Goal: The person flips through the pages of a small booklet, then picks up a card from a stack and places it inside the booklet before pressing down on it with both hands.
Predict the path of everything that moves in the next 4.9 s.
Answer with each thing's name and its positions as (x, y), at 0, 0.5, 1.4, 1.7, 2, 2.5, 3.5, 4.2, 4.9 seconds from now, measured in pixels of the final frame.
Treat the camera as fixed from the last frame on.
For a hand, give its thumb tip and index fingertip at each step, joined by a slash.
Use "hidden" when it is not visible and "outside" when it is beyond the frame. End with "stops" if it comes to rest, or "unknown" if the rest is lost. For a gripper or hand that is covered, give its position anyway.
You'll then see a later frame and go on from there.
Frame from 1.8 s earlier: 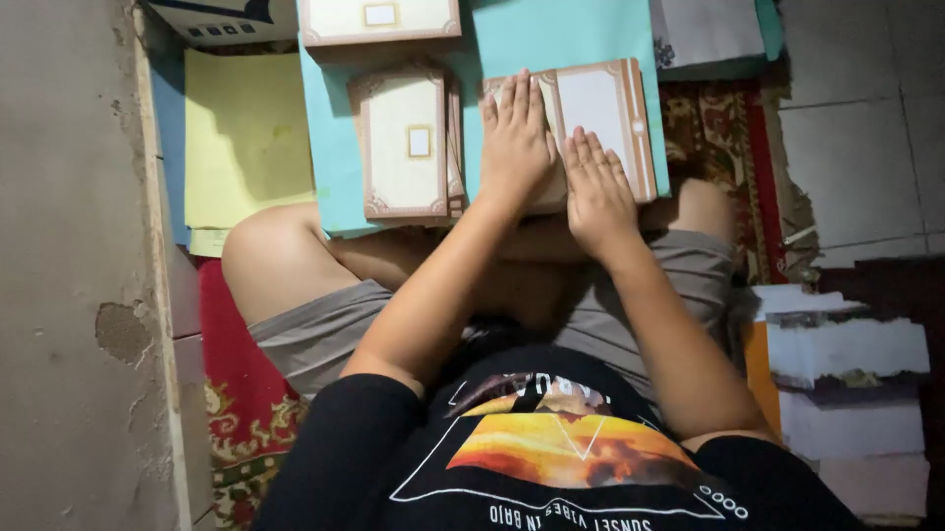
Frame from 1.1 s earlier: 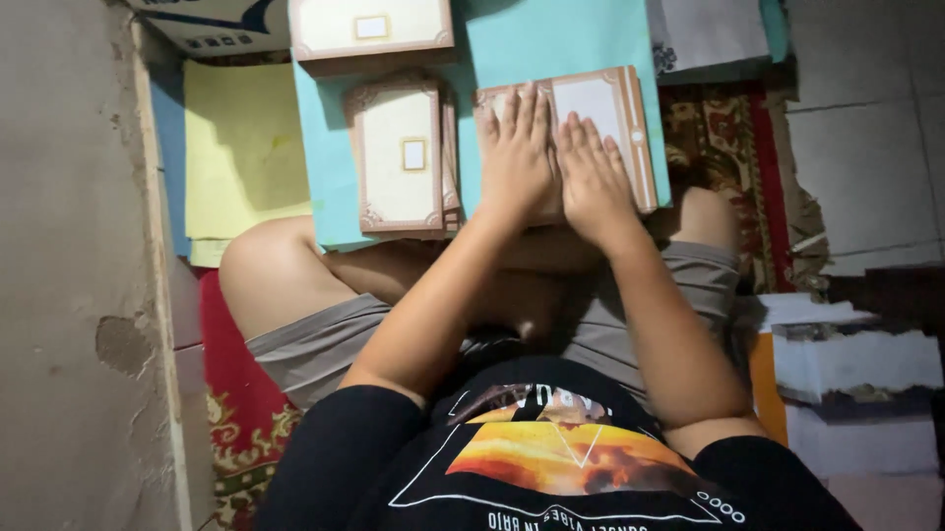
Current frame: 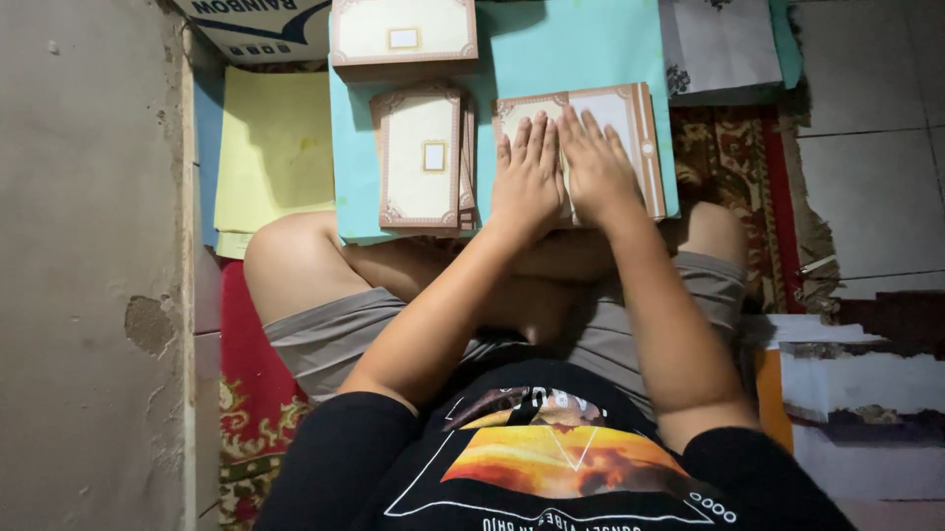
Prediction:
cream card with ornate brown border: (534, 161) (531, 163) (532, 161) (526, 158) (531, 159) (534, 160) (445, 147) (417, 151) (422, 150)
left hand: (558, 169)/(552, 125) (565, 135)/(559, 91) (556, 164)/(551, 117) (565, 141)/(561, 92) (570, 134)/(557, 91) (578, 235)/(553, 159) (390, 166)/(382, 117) (426, 180)/(401, 146) (597, 198)/(592, 150)
right hand: (575, 165)/(557, 120) (590, 227)/(568, 183) (570, 133)/(565, 91) (578, 187)/(571, 142) (588, 193)/(574, 147) (572, 144)/(569, 101) (490, 165)/(500, 115) (451, 186)/(463, 137) (632, 172)/(659, 143)

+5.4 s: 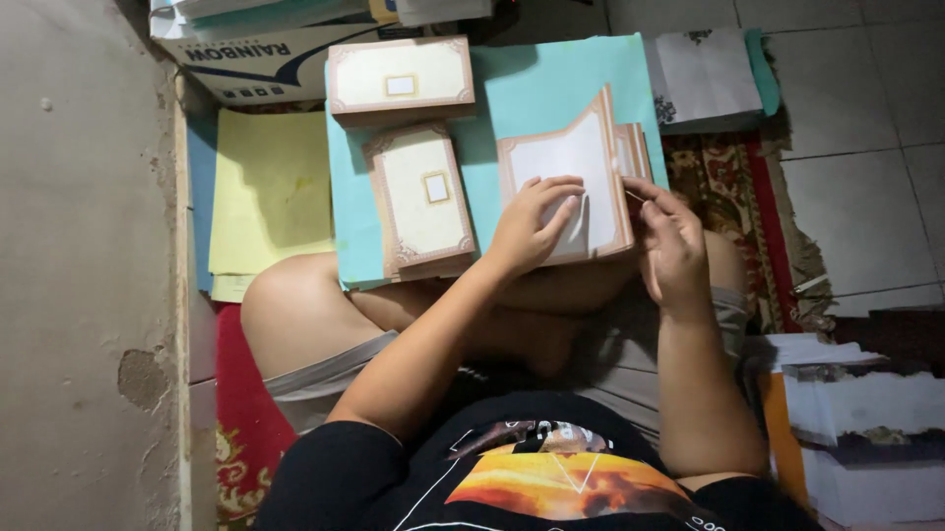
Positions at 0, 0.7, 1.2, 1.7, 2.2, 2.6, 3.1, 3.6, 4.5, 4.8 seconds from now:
cream card with ornate brown border: (569, 192) (555, 193) (551, 193) (535, 199) stops
left hand: (577, 203)/(587, 192) (580, 211)/(581, 183) (535, 193)/(548, 150) (569, 214)/(571, 165) (559, 187)/(550, 142) (554, 193)/(545, 142) (549, 191)/(540, 142) (565, 201)/(566, 153) (554, 181)/(543, 137) (550, 187)/(540, 139)
right hand: (645, 206)/(623, 179) (625, 213)/(619, 174) (572, 223)/(570, 183) (580, 225)/(570, 213) (570, 207)/(555, 169) (583, 231)/(563, 193) (562, 181)/(548, 138) (580, 244)/(572, 204) (568, 188)/(555, 145) (576, 230)/(560, 186)

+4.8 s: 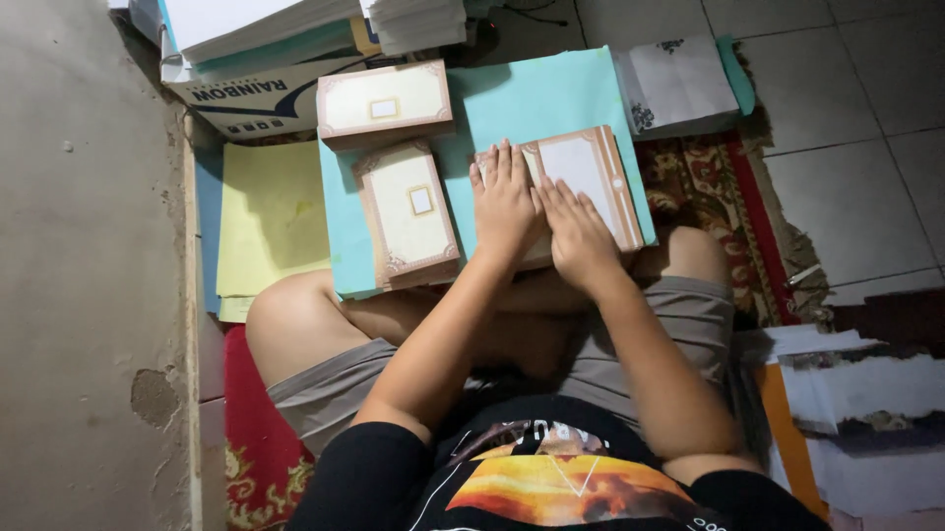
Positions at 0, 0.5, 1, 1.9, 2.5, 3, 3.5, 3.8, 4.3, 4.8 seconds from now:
cream card with ornate brown border: (514, 208) (513, 208) (515, 207) (510, 207) (514, 206) (513, 208) (518, 203) (520, 206) (410, 209) (401, 210)
left hand: (530, 193)/(517, 148) (529, 194)/(517, 150) (539, 193)/(529, 147) (540, 194)/(529, 153) (538, 192)/(528, 152) (551, 189)/(542, 149) (571, 272)/(566, 222) (548, 273)/(563, 229) (445, 257)/(457, 217) (550, 241)/(558, 209)
right hand: (557, 231)/(538, 190) (548, 187)/(522, 150) (567, 254)/(553, 212) (557, 221)/(543, 185) (544, 196)/(536, 157) (567, 248)/(554, 209) (583, 238)/(578, 204) (581, 240)/(577, 206) (576, 240)/(572, 207) (569, 240)/(570, 207)

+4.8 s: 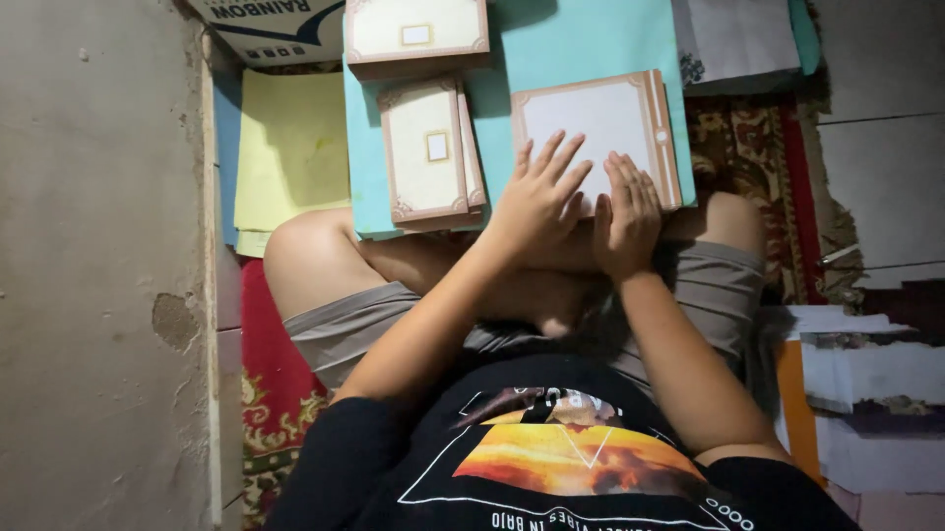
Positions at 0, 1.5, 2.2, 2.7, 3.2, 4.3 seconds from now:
cream card with ornate brown border: (594, 145) (577, 139) (537, 153) (534, 156) (541, 161) (533, 161)
left hand: (579, 197)/(592, 162) (585, 187)/(587, 157) (584, 166)/(575, 115) (573, 164)/(567, 117) (578, 137)/(569, 91) (579, 139)/(562, 92)
right hand: (600, 196)/(605, 161) (595, 212)/(607, 165) (593, 203)/(581, 174) (589, 130)/(564, 89) (598, 218)/(588, 168) (595, 203)/(582, 153)

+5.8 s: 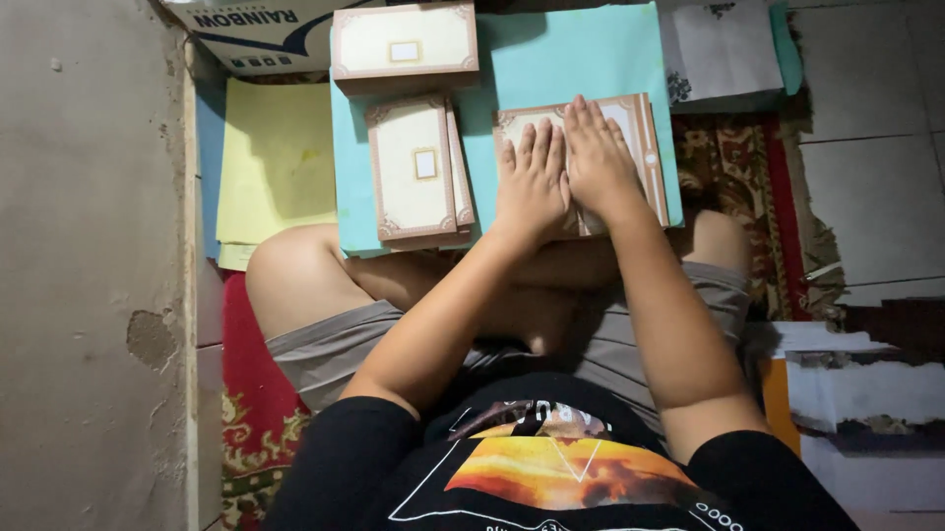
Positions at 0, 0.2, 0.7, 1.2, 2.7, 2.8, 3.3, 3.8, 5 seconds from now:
cream card with ornate brown border: (536, 174) (535, 175) (534, 173) (534, 174) (449, 159) (442, 180) (431, 176) stops
left hand: (566, 179)/(559, 133) (570, 146)/(565, 108) (564, 180)/(552, 136) (565, 179)/(548, 132) (468, 230)/(504, 198) (465, 246)/(487, 205) (582, 202)/(584, 146) (590, 198)/(587, 152) (581, 164)/(580, 145)
right hand: (573, 148)/(565, 107) (583, 176)/(573, 133) (579, 194)/(571, 151) (572, 136)/(564, 93) (592, 122)/(581, 103) (592, 124)/(580, 109) (588, 120)/(578, 112) (585, 147)/(591, 122) (603, 217)/(600, 165)

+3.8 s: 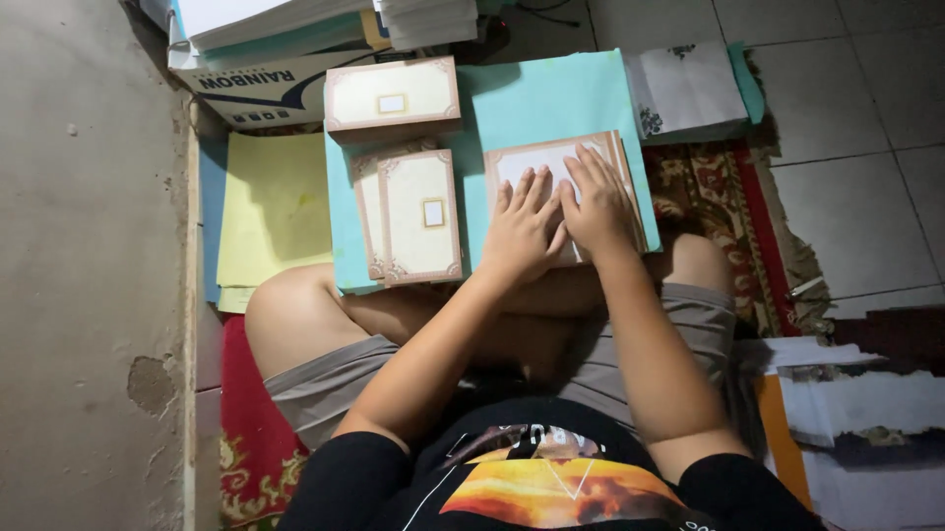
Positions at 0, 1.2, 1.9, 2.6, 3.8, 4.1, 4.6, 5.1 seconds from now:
cream card with ornate brown border: (558, 202) (548, 197) (540, 198) (524, 206) stops
left hand: (569, 229)/(563, 186) (556, 198)/(556, 180) (557, 198)/(558, 176) (541, 198)/(527, 134) (543, 199)/(533, 157) (541, 199)/(531, 156) (541, 198)/(530, 156) (550, 194)/(540, 154)
right hand: (561, 182)/(565, 159) (576, 246)/(571, 199) (601, 248)/(600, 203) (561, 237)/(561, 201) (572, 238)/(548, 195) (555, 181)/(533, 146) (569, 244)/(553, 201) (568, 237)/(559, 196)

